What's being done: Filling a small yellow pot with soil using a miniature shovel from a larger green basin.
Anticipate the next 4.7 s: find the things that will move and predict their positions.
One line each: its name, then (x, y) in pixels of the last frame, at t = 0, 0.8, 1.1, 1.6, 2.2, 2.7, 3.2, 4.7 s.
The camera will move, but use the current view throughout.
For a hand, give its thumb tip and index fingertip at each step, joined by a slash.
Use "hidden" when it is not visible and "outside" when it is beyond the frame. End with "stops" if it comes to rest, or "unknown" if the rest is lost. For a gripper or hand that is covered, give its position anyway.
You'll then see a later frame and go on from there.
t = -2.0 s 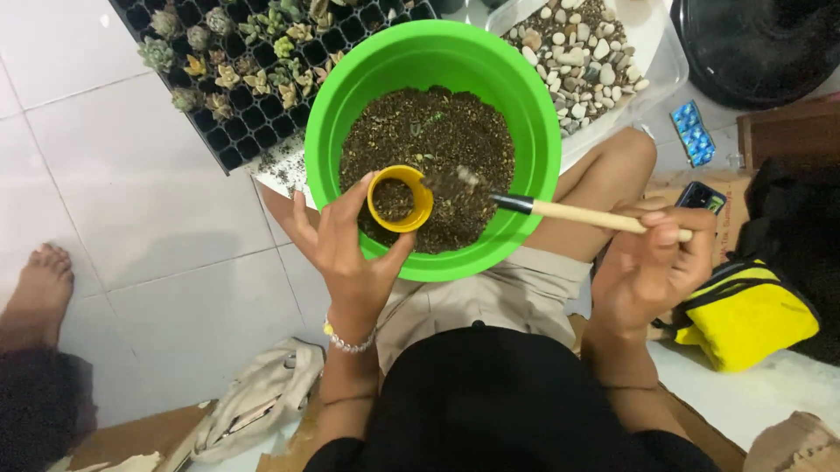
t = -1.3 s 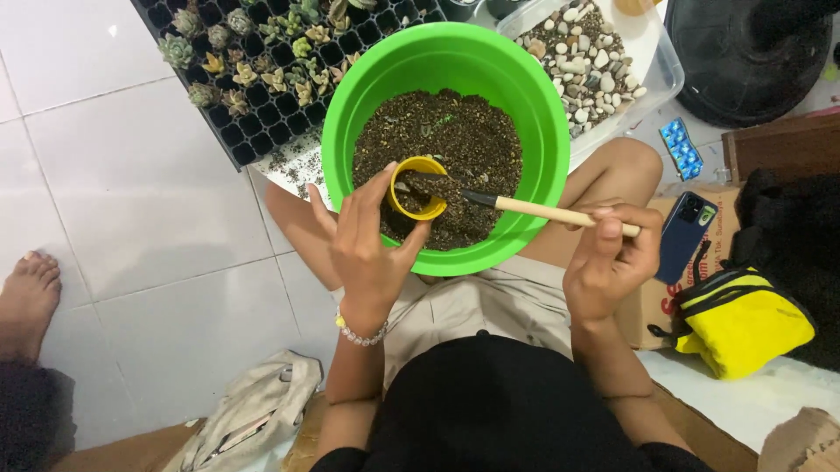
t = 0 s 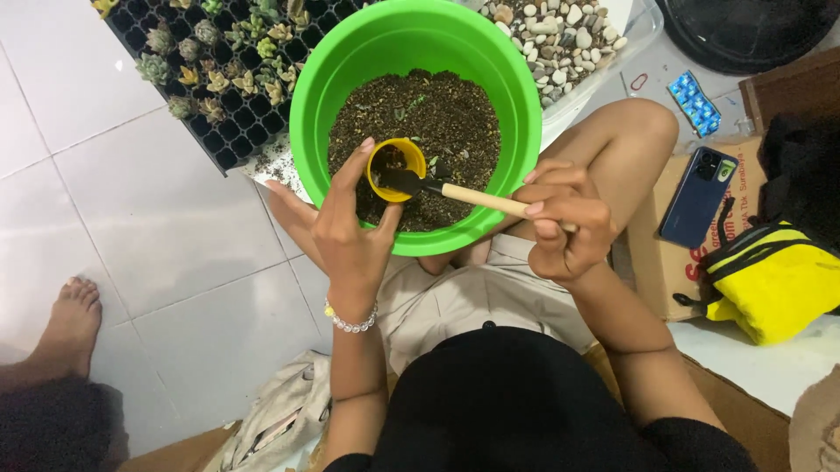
small yellow plastic pot: (396, 170) (391, 161) (389, 154) (379, 166) (359, 175) (347, 184) (351, 184) (387, 195)
miniature shovel with wooden handle: (472, 197) (497, 149) (504, 146) (525, 114) (505, 151) (500, 145) (474, 189) (485, 213)
left hand: (398, 187)/(369, 147) (400, 194)/(366, 133) (404, 186)/(362, 123) (388, 195)/(350, 137) (371, 190)/(325, 152) (372, 203)/(310, 159) (379, 204)/(322, 154) (410, 201)/(357, 183)
right hand: (542, 222)/(527, 204) (596, 112)/(572, 126) (601, 119)/(589, 122) (587, 143)/(602, 136) (550, 185)/(548, 179) (552, 175)/(552, 180) (520, 212)/(517, 211) (541, 247)/(555, 243)

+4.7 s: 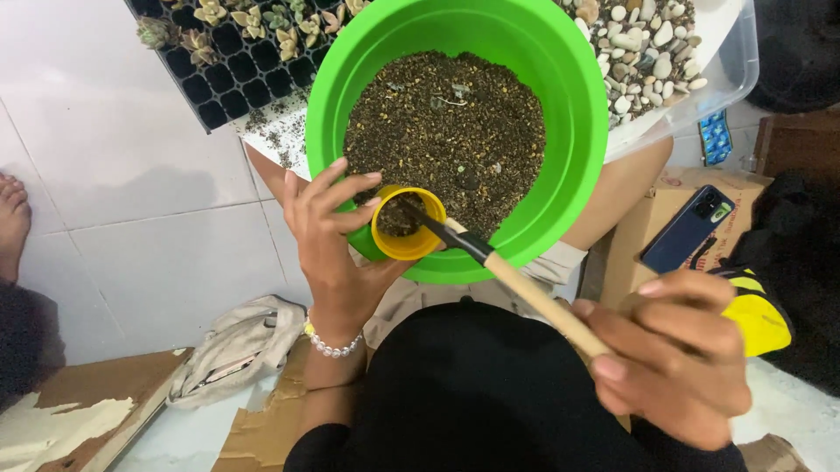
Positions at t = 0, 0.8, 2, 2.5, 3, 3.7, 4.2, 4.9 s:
small yellow plastic pot: (408, 223) (365, 202) (410, 221) (404, 214) (387, 211) (385, 221) (381, 244) (387, 249)
miniature shovel with wooden handle: (522, 287) (494, 224) (543, 251) (600, 243) (573, 224) (543, 232) (525, 245) (546, 227)
left hand: (431, 229)/(378, 209) (395, 219)/(332, 167) (433, 226)/(385, 191) (430, 224)/(378, 187) (422, 217)/(358, 181) (425, 230)/(356, 199) (421, 256)/(354, 225) (421, 259)/(358, 222)
right hand: (578, 347)/(599, 355) (532, 261)/(533, 265) (683, 268)/(677, 267) (733, 348)/(729, 320) (663, 294)/(674, 277) (597, 272)/(611, 261) (564, 273)/(582, 269) (578, 270)/(581, 277)

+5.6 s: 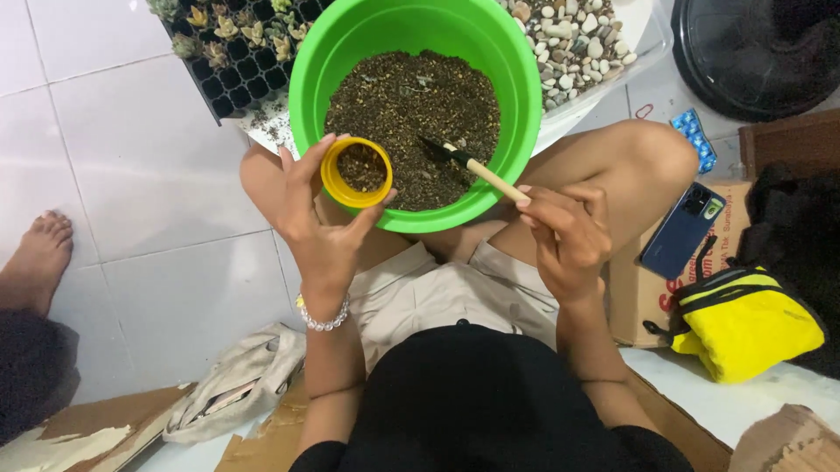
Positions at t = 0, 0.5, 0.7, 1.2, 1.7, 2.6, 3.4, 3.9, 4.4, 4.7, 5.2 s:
small yellow plastic pot: (357, 172) (379, 156) (384, 141) (368, 135) (348, 124) (340, 116) (386, 164) (390, 165) (354, 155) (358, 153) (363, 170)
miniature shovel with wooden handle: (486, 176) (519, 178) (512, 183) (516, 185) (501, 177) (467, 186) (487, 172) (508, 191) (474, 198) (474, 202) (548, 174)
left hand: (391, 198)/(330, 140) (412, 177)/(351, 122) (417, 164)/(357, 109) (403, 160)/(343, 95) (379, 145)/(324, 86) (380, 135)/(315, 69) (421, 184)/(372, 125) (416, 177)/(374, 124) (383, 177)/(336, 121) (389, 172)/(338, 118) (399, 175)/(335, 135)
right hand: (517, 208)/(522, 204) (554, 226)/(549, 217) (553, 238)/(549, 230) (568, 233)/(565, 224) (569, 222)/(575, 211) (533, 173)/(534, 174) (592, 172)/(599, 177) (606, 220)/(613, 207) (513, 229)/(514, 226) (535, 204)/(534, 203) (648, 167)/(641, 166)

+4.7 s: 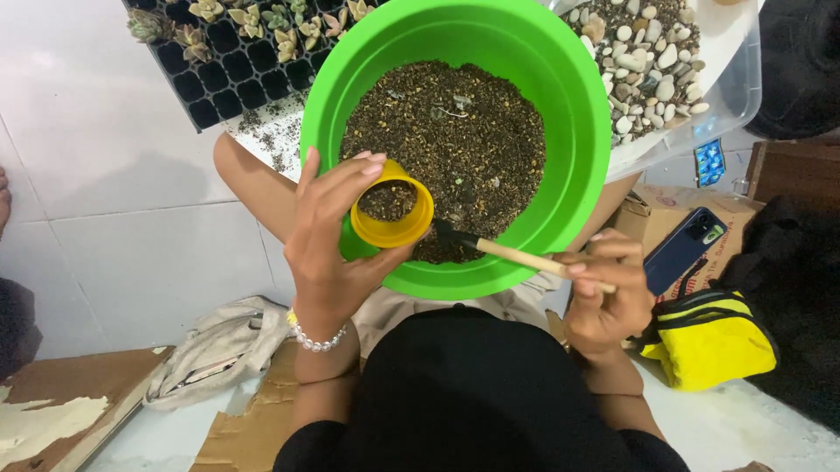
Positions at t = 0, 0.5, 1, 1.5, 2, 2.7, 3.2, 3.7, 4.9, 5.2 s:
small yellow plastic pot: (391, 207) (395, 226) (426, 230) (422, 229) (373, 224) (376, 221) (357, 214) (382, 222) (392, 215) (376, 210)
miniature shovel with wooden handle: (509, 254) (601, 245) (532, 295) (562, 217) (560, 224) (500, 233) (508, 230) (605, 235) (517, 225) (509, 244)
left hand: (422, 222)/(375, 174) (434, 227)/(367, 189) (456, 233)/(410, 191) (452, 244)/(405, 199) (423, 239)/(344, 196) (415, 241)/(362, 193) (401, 238)/(340, 183) (417, 230)/(352, 177) (428, 221)/(373, 181) (415, 216)/(352, 174)
right hand: (579, 276)/(578, 270) (725, 282)/(712, 268) (607, 375)/(634, 380) (625, 331)/(620, 311) (603, 277)/(601, 267) (560, 270)/(552, 264) (588, 240)/(572, 238) (738, 270)/(719, 258) (582, 286)/(568, 267) (581, 273)/(567, 269)

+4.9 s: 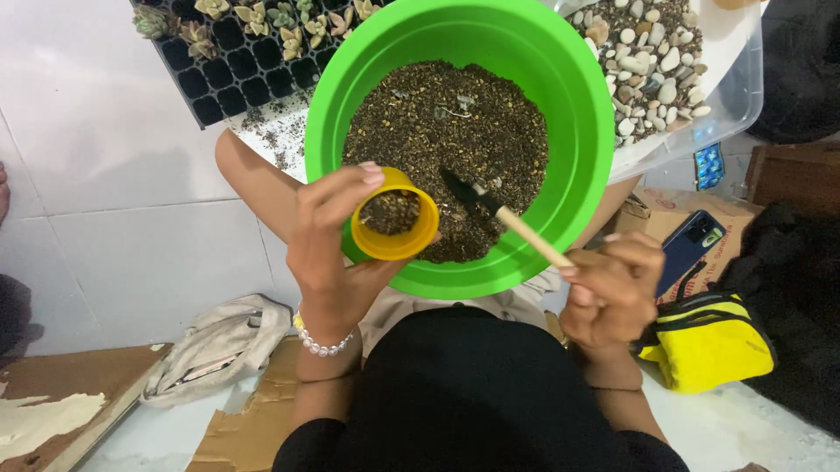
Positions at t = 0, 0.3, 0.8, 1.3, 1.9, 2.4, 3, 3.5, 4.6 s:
small yellow plastic pot: (394, 216) (378, 211) (368, 215) (420, 226) (385, 219) (390, 216) (405, 216) (409, 219) (379, 219)
miniature shovel with wooden handle: (517, 227) (509, 246) (536, 238) (563, 259) (512, 231) (502, 257) (601, 250) (589, 257) (556, 252)
left hand: (429, 223)/(375, 182) (416, 217)/(355, 175) (405, 228)/(332, 184) (430, 250)/(402, 185) (407, 238)/(359, 183) (411, 242)/(364, 179) (419, 227)/(381, 183) (423, 233)/(385, 186) (404, 231)/(352, 186)
right hand: (582, 289)/(568, 269) (581, 276)/(567, 272) (640, 239)/(628, 241) (719, 300)/(704, 293) (573, 289)/(562, 276) (587, 268)/(572, 266) (754, 284)/(720, 270) (674, 354)/(668, 326) (680, 250)/(659, 251)

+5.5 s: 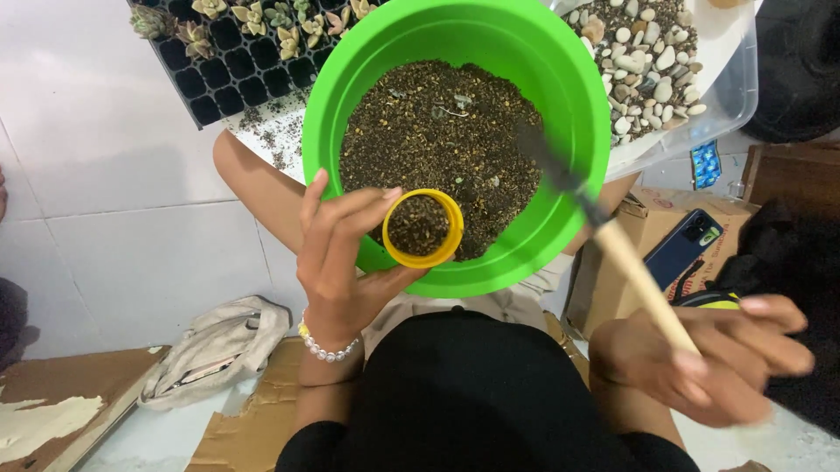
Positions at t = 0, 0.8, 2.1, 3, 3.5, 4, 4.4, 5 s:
small yellow plastic pot: (423, 228) (415, 230) (378, 218) (433, 232) (427, 233) (373, 207) (372, 211) (410, 214)
miniature shovel with wooden handle: (614, 244) (541, 258) (565, 250) (611, 271) (554, 237) (496, 250) (510, 251) (591, 243)
left hand: (436, 238)/(395, 201) (446, 237)/(371, 218) (410, 228)/(340, 196) (445, 244)/(407, 203) (438, 244)/(398, 204) (408, 223)/(342, 181) (406, 225)/(338, 186) (424, 222)/(380, 190)
right hand: (691, 379)/(681, 357) (603, 353)/(604, 345) (694, 255)/(679, 251) (734, 406)/(733, 372) (657, 316)/(656, 291) (564, 297)/(553, 283) (605, 250)/(592, 250) (766, 283)/(727, 260)

